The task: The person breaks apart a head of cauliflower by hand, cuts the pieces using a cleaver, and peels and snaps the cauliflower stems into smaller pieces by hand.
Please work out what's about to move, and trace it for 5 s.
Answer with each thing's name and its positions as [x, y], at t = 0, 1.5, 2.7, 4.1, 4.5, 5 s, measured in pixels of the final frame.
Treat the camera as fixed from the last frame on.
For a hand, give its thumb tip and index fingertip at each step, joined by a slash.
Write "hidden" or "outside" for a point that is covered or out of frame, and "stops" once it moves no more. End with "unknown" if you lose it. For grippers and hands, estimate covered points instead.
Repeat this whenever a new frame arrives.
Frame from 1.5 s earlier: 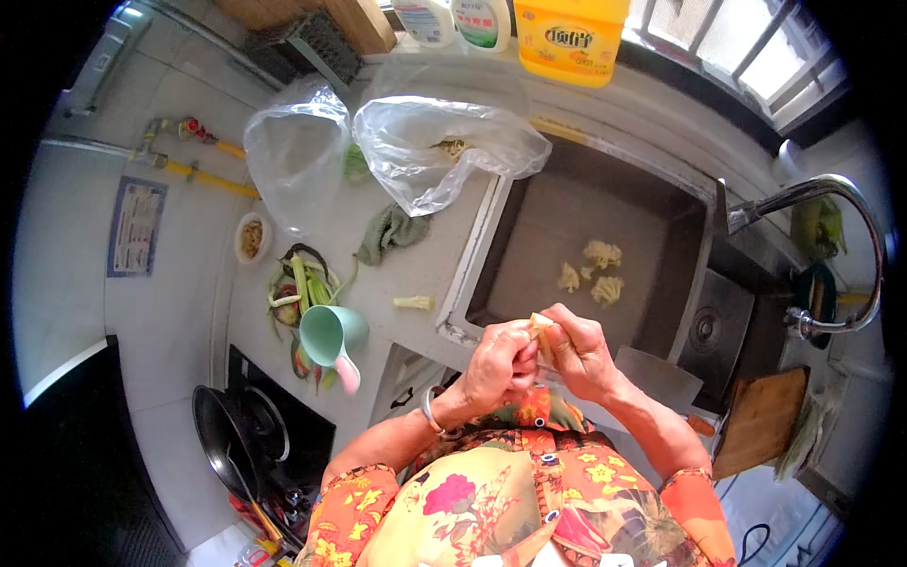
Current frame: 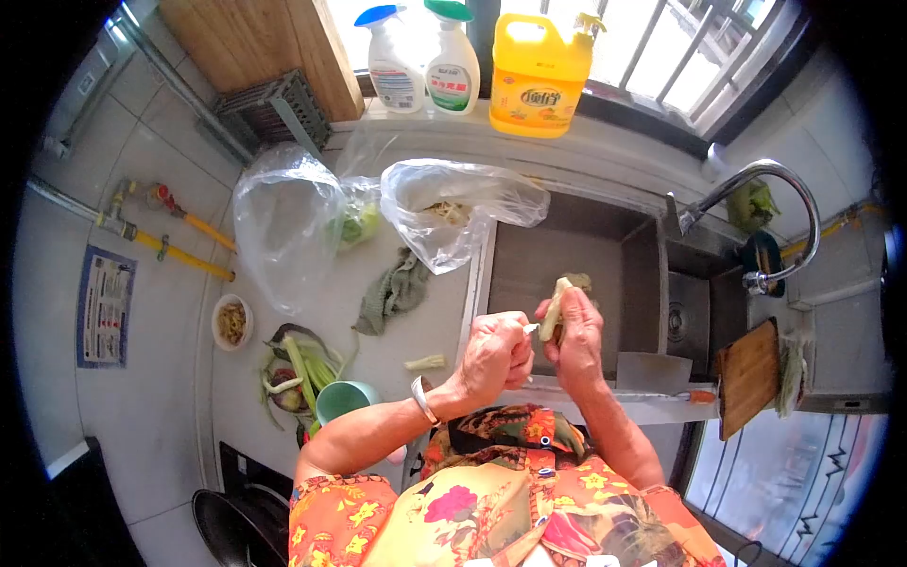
pale cauliflower stem: [554, 308] [566, 312] [545, 331] [544, 329] [541, 328] [565, 320]
left hand: [523, 323]/[508, 348] [545, 269]/[546, 272] [538, 328]/[543, 339] [540, 325]/[532, 350] [533, 323]/[537, 346] [543, 338]/[537, 358]
right hand: [566, 291]/[548, 310] [581, 299]/[554, 296] [553, 339]/[545, 321] [542, 345]/[543, 328] [539, 342]/[541, 329] [576, 303]/[559, 306]

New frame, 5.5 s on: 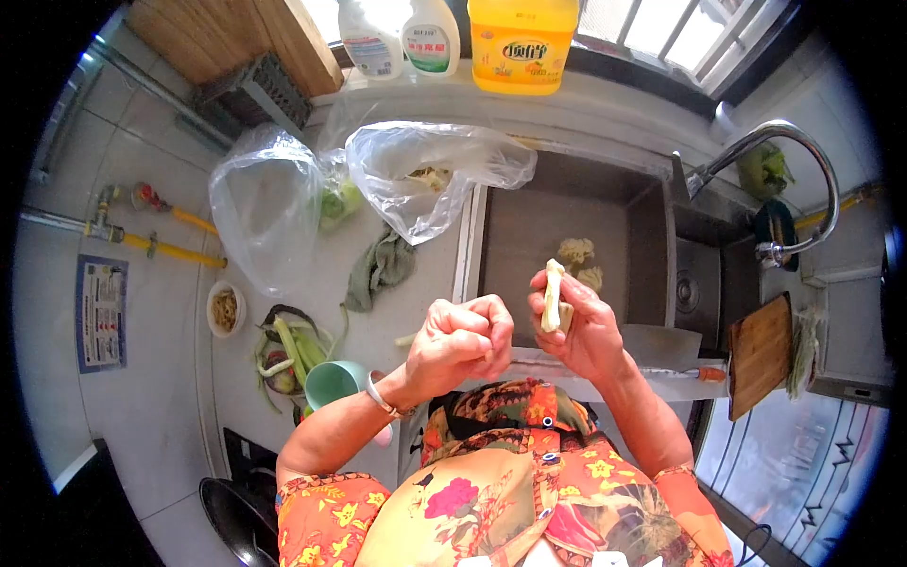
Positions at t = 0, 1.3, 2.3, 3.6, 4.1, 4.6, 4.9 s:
pale cauliflower stem: [551, 296] [536, 297] [533, 249] [526, 249] [521, 259] [519, 269] [513, 272]
left hand: [482, 339]/[456, 359] [516, 314]/[515, 312] [412, 146]/[411, 143] [512, 271]/[505, 276] [504, 276]/[503, 286] [497, 256]/[501, 264] [504, 272]/[505, 280]
right hand: [569, 277]/[541, 281] [533, 282]/[535, 295] [542, 228]/[531, 247] [526, 240]/[526, 249] [516, 255]/[519, 260] [525, 255]/[519, 265] [513, 270]/[515, 271]

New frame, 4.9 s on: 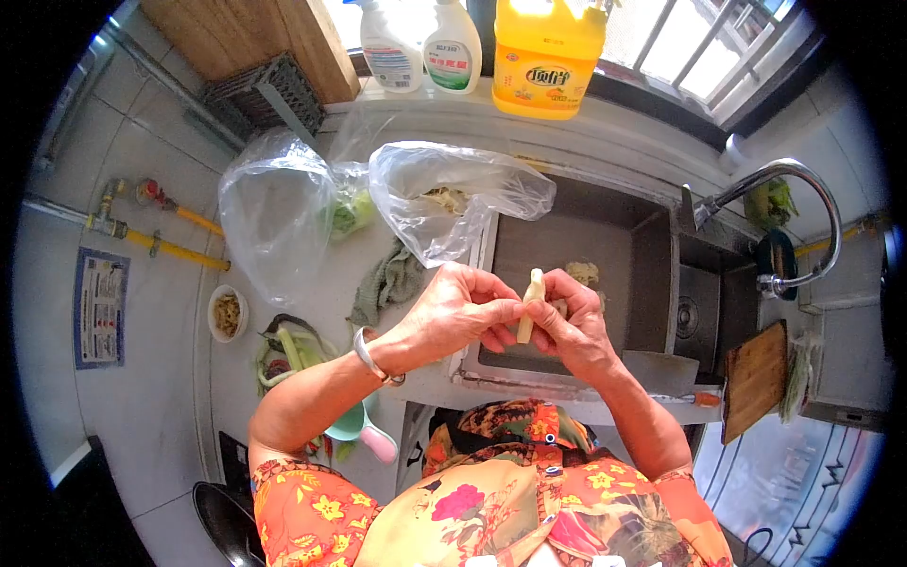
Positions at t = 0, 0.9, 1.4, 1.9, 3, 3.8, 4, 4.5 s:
pale cauliflower stem: [530, 305] [529, 311] [529, 306] [554, 302] [517, 276] [493, 285] [492, 294] [520, 307]
left hand: [522, 306]/[521, 311] [524, 322]/[526, 326] [523, 318]/[518, 323] [494, 263]/[495, 269] [490, 243]/[494, 240] [483, 278]/[482, 283] [480, 282]/[481, 290] [489, 284]/[478, 281]
right hand: [531, 303]/[531, 304] [525, 316]/[530, 317] [529, 314]/[528, 311] [559, 299]/[548, 299] [524, 263]/[504, 270] [497, 274]/[489, 289] [497, 281]/[487, 301] [526, 290]/[508, 312]

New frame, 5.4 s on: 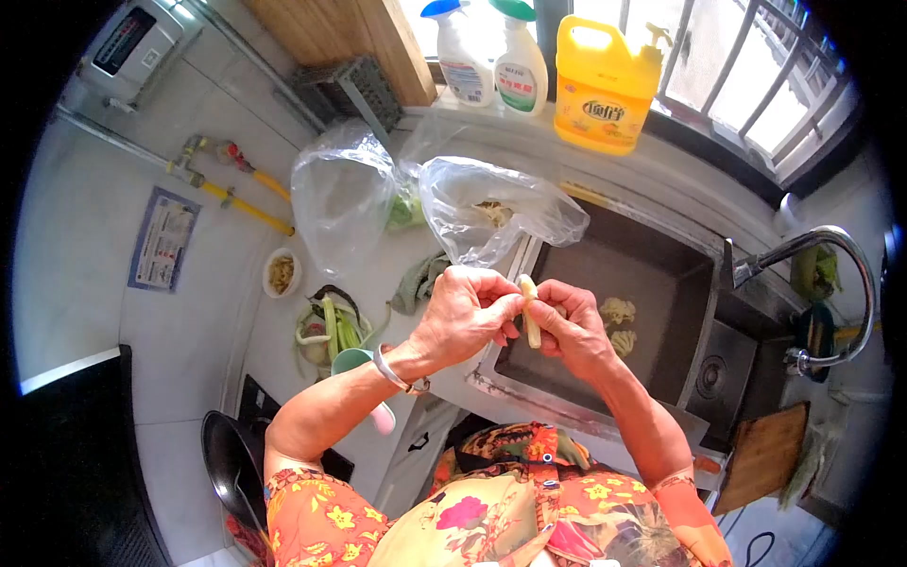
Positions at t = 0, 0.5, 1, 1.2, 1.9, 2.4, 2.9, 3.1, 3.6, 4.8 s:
pale cauliflower stem: [530, 310] [528, 293] [564, 271] [562, 268] [540, 279] [544, 286] [544, 281] [551, 263] [545, 266] [571, 277]
left hand: [522, 297]/[524, 300] [520, 279]/[513, 279] [475, 200]/[478, 200] [470, 207]/[480, 200] [532, 249]/[536, 260] [531, 259]/[537, 272] [537, 255]/[538, 266] [541, 248]/[544, 255] [535, 252]/[543, 265] [549, 268]/[558, 274]
right hand: [532, 303]/[528, 312] [525, 289]/[519, 296] [573, 260]/[554, 272] [573, 258]/[552, 268] [548, 269]/[528, 279] [546, 282]/[533, 294] [547, 286]/[537, 284] [546, 288]/[545, 278] [546, 286]/[543, 274] [585, 258]/[567, 267]

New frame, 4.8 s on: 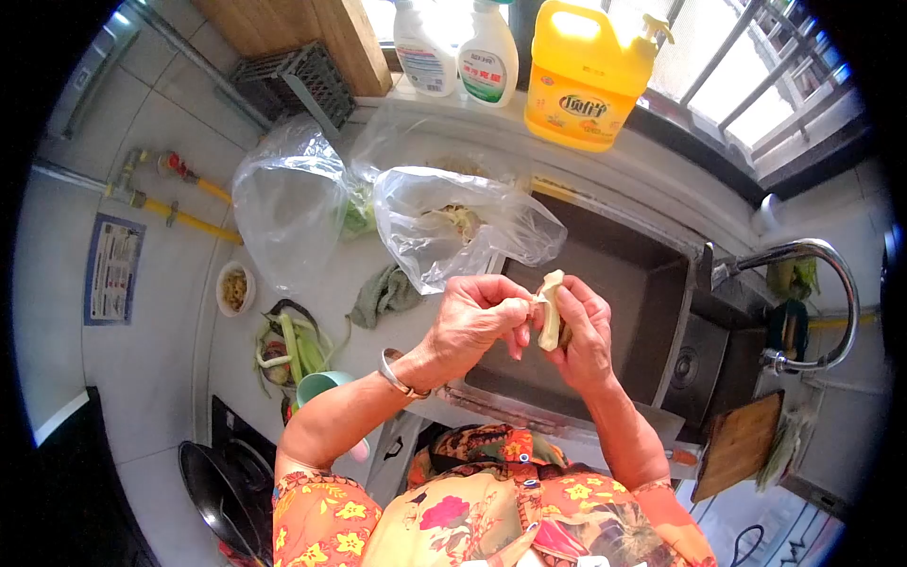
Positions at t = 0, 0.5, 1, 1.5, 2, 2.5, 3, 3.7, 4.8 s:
pale cauliflower stem: [550, 309] [561, 297] [532, 332] [519, 337] [526, 329] [531, 322] [521, 324] [515, 336] [537, 314]
left hand: [526, 301]/[535, 306] [487, 321]/[489, 330] [524, 312]/[517, 334] [510, 321]/[513, 339] [508, 324]/[506, 342] [463, 340]/[454, 357] [514, 346]/[500, 369] [511, 362]/[508, 378] [490, 268]/[498, 261]
right hand: [565, 285]/[544, 295] [577, 276]/[559, 281] [542, 309]/[526, 305] [524, 326]/[524, 318] [536, 312]/[526, 304] [548, 302]/[536, 295] [535, 308]/[528, 301] [519, 322]/[519, 316] [551, 296]/[537, 303]

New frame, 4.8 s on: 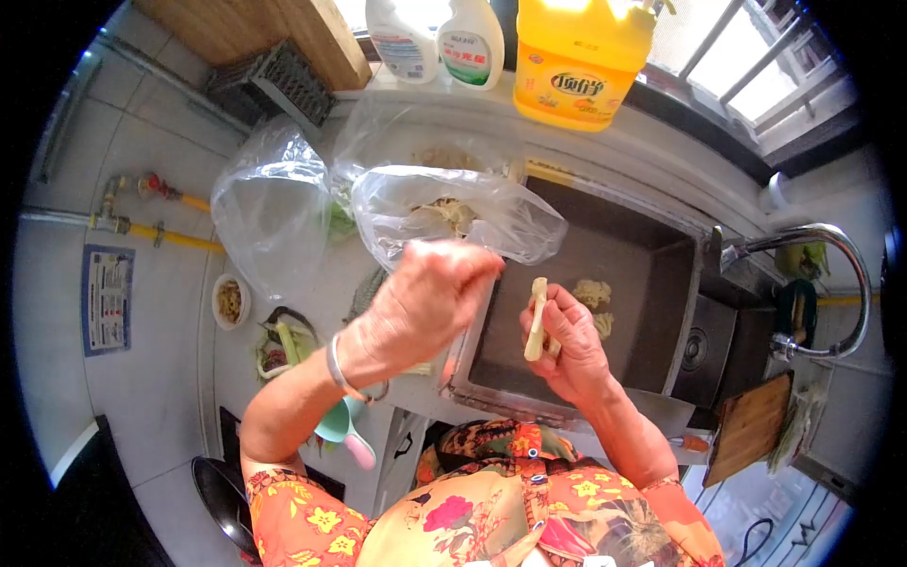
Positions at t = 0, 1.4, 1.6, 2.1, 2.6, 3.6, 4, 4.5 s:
pale cauliflower stem: [537, 319] [540, 335] [537, 325] [528, 329] [518, 333] [525, 330] [517, 317] [506, 315]
left hand: [483, 275]/[491, 266] [455, 268]/[443, 271] [425, 234]/[415, 239] [520, 339]/[513, 336] [515, 333]/[510, 334] [486, 296]/[476, 298] [441, 240]/[432, 241] [451, 249]/[467, 234]
right hand: [551, 300]/[537, 307] [541, 318]/[532, 320] [550, 303]/[534, 312] [544, 316]/[526, 310] [528, 331]/[521, 336] [526, 331]/[520, 341] [523, 319]/[516, 330] [510, 314]/[505, 326]

